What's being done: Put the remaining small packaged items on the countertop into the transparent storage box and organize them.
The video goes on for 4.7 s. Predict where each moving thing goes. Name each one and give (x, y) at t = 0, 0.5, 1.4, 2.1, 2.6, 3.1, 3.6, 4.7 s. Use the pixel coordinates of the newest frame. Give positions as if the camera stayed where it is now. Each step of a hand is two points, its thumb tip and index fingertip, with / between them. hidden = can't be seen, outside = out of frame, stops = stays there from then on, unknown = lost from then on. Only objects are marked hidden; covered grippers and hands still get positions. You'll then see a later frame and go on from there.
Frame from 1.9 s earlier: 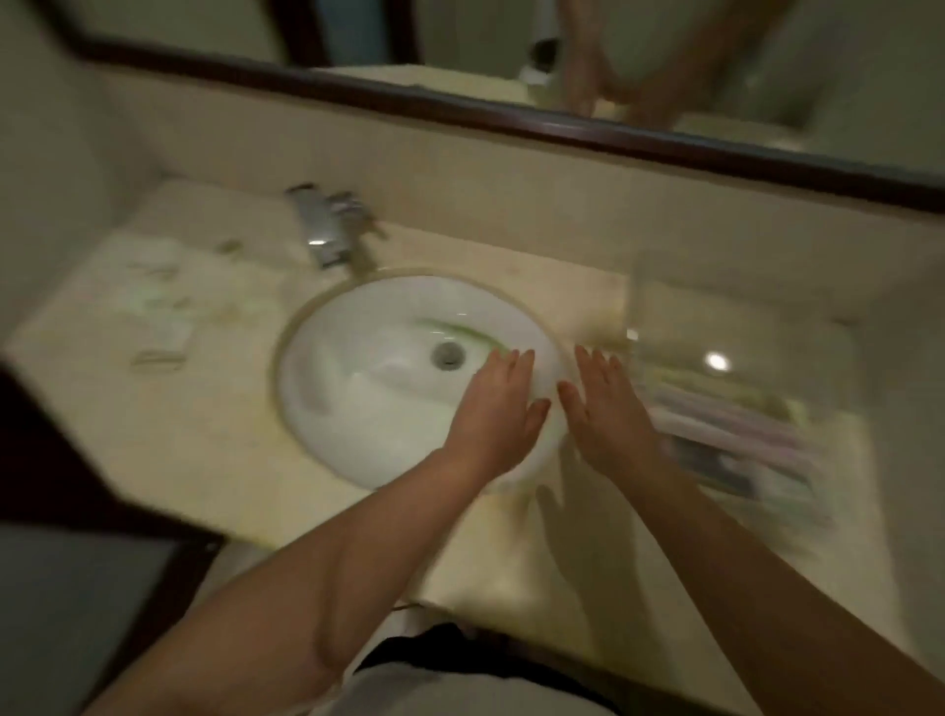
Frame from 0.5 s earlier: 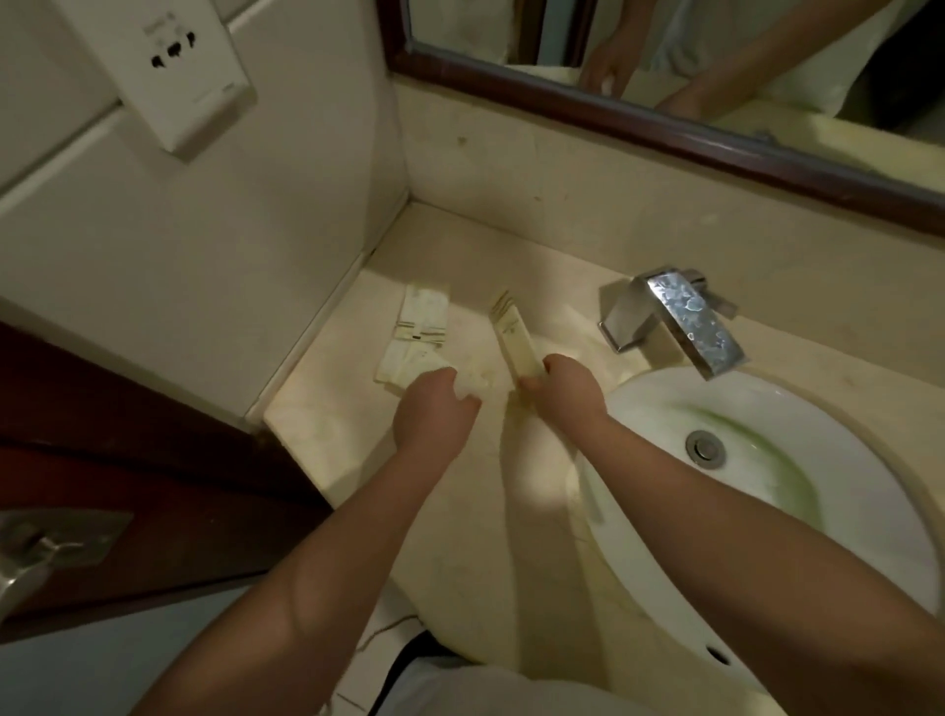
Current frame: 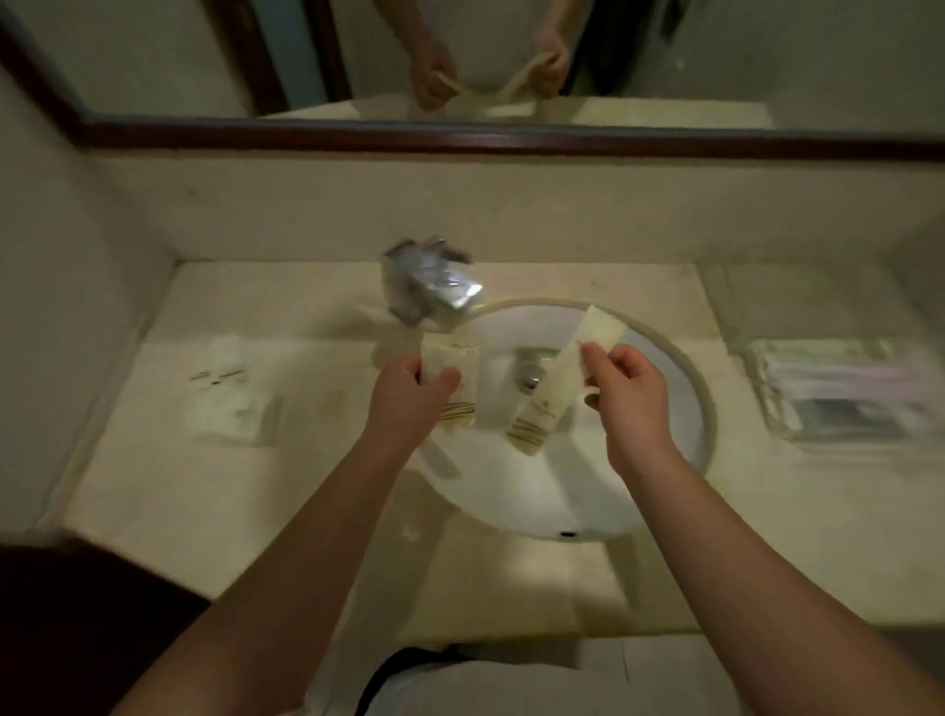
long narrow cream packet: (564, 381) (938, 521) outside (900, 335) (882, 344) (835, 352) (825, 344) (847, 344)
small cream striped packet: (449, 379) (891, 483) (896, 350) (883, 352) (871, 345) (862, 373) (843, 392) (861, 407)
left hand: (453, 374)/(452, 373) (833, 465)/(828, 461) (847, 353)/(844, 350) (850, 357)/(844, 355) (824, 340)/(830, 349) (820, 386)/(815, 380) (810, 397)/(772, 378) (768, 418)/(723, 372)
right hand: (587, 346)/(585, 370) (887, 493)/(863, 460) (936, 384)/(917, 383) (871, 345)/(858, 348) (903, 343)/(919, 353) (889, 358)/(885, 354) (888, 354)/(895, 342) (769, 385)/(754, 362)

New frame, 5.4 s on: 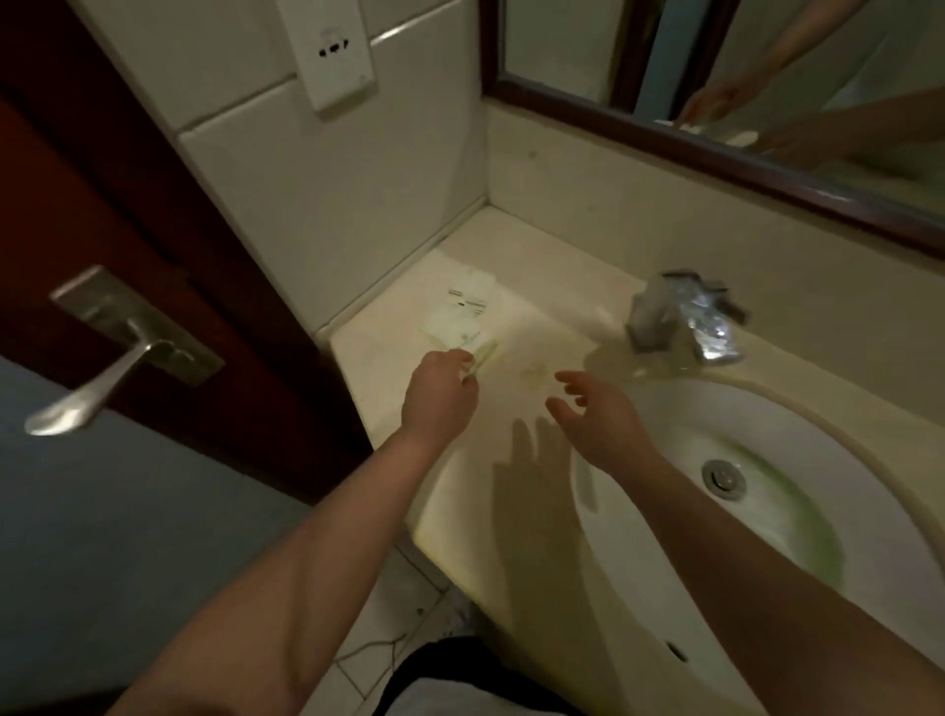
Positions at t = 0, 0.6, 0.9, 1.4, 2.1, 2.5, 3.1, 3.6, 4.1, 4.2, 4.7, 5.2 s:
square cream striped sachet: (467, 344) (452, 310) (487, 303) (652, 379) outside outside outside outside stops
small cream striped sachet: (474, 289) (471, 281) (479, 276) (617, 354) outside outside outside outside outside outside outside outside
cream sachet with logo and stripes: hidden hidden hidden (599, 364) outside outside outside outside outside outside outside outside
left hand: (466, 379)/(467, 360) (468, 294)/(440, 292) (467, 299)/(456, 299) (595, 380)/(597, 372) outside outside outside outside outside outside outside outside
right hand: (546, 401)/(555, 376) (470, 342)/(486, 327) (506, 336)/(507, 342) (654, 410)/(644, 403) outside outside outside outside outside outside outside outside

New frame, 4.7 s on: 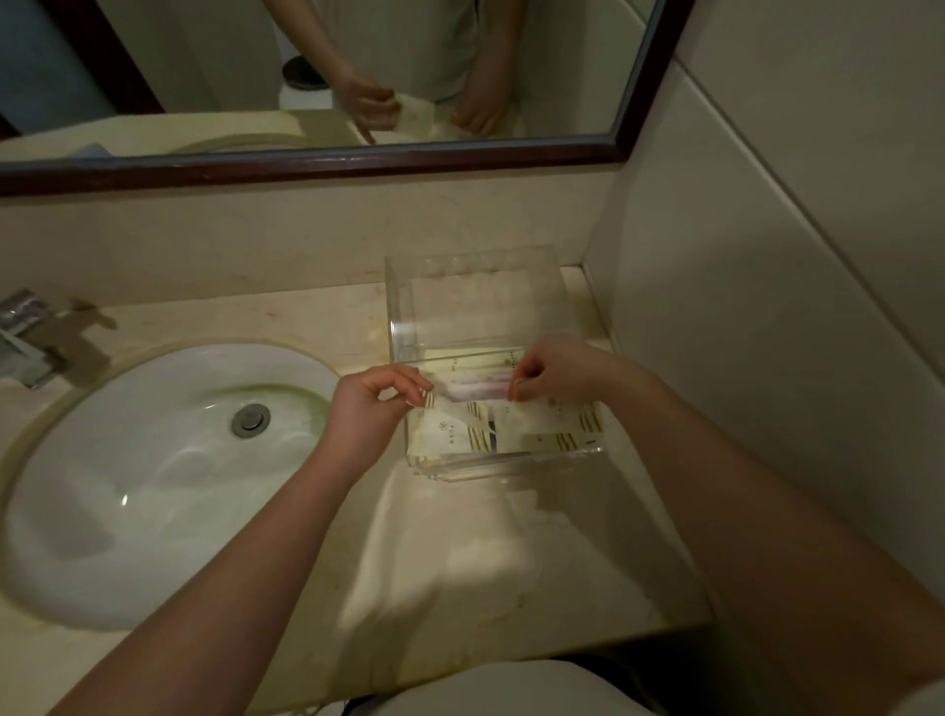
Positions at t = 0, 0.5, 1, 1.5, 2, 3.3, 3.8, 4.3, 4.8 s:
small cream striped sachet: (558, 413) (552, 418) (545, 424) (538, 430) (517, 368) stops
cream sachet with logo and stripes: (447, 409) (448, 412) (436, 397) (420, 390) (436, 382) (456, 426) (444, 374) stops
left hand: (412, 408)/(421, 405) (399, 428)/(422, 419) (402, 399)/(404, 380) (392, 426)/(404, 389) (418, 424)/(422, 387) (460, 455)/(467, 403) (488, 469)/(472, 411) (486, 456)/(467, 399) (415, 424)/(421, 445)
right hand: (508, 396)/(508, 397) (507, 396)/(506, 401) (493, 413)/(494, 409) (494, 398)/(488, 412) (495, 360)/(484, 379) (493, 390)/(490, 370) (520, 440)/(517, 394) (528, 433)/(522, 386) (587, 407)/(572, 409)

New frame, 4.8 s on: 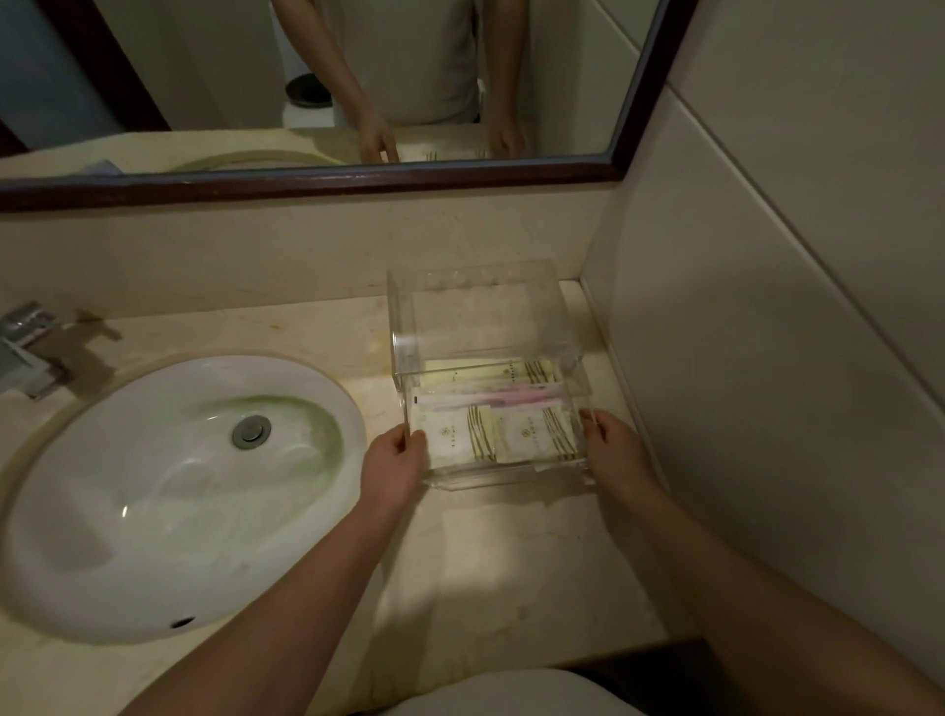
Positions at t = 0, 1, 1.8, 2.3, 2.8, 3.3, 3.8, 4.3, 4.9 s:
transparent storage box drawer: (495, 421) (482, 372) (483, 370) (482, 371) (481, 367) (482, 364) (479, 354) stops
left hand: (416, 435)/(422, 456) (446, 413)/(423, 391) (460, 399)/(385, 372) (454, 388)/(390, 379) (455, 379)/(388, 379) (463, 414)/(391, 360) (460, 396)/(409, 359) (456, 393)/(404, 360) (464, 397)/(405, 359)
right hand: (586, 419)/(571, 421) (521, 407)/(578, 360) (526, 378)/(587, 363) (523, 379)/(583, 365) (515, 365)/(588, 353) (522, 402)/(583, 340) (521, 398)/(583, 333) (516, 374)/(582, 331) (514, 388)/(581, 337)

